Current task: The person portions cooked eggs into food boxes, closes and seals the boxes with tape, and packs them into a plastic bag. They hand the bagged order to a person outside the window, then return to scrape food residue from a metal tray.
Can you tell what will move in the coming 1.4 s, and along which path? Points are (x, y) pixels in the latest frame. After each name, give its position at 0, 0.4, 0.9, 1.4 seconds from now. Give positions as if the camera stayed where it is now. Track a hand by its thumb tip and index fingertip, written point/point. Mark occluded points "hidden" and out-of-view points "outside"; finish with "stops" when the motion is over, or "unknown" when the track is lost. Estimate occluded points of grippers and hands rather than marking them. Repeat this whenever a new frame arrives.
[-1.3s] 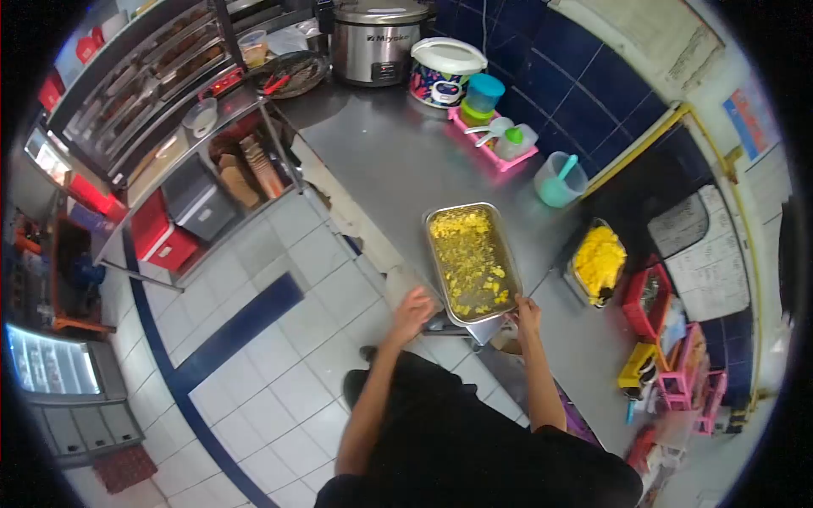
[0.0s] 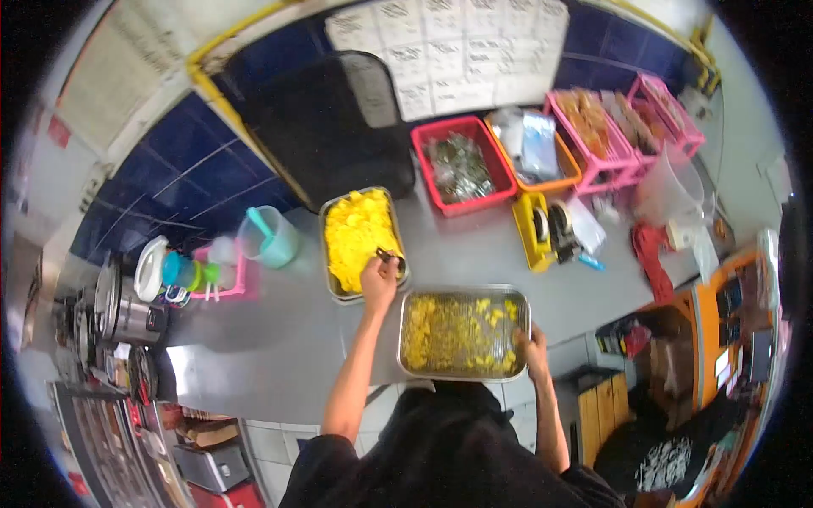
metal tray with egg residue: (462, 333) (486, 301) (487, 296) (482, 295)
small dark serving scoop: (393, 262) (447, 264) (455, 280) (434, 295)
left hand: (398, 258)/(391, 255) (441, 284)/(448, 273) (433, 305)/(457, 293) (420, 324)/(440, 305)
right hand: (518, 330)/(514, 324) (530, 262)/(536, 281) (519, 249)/(538, 269) (516, 255)/(538, 279)

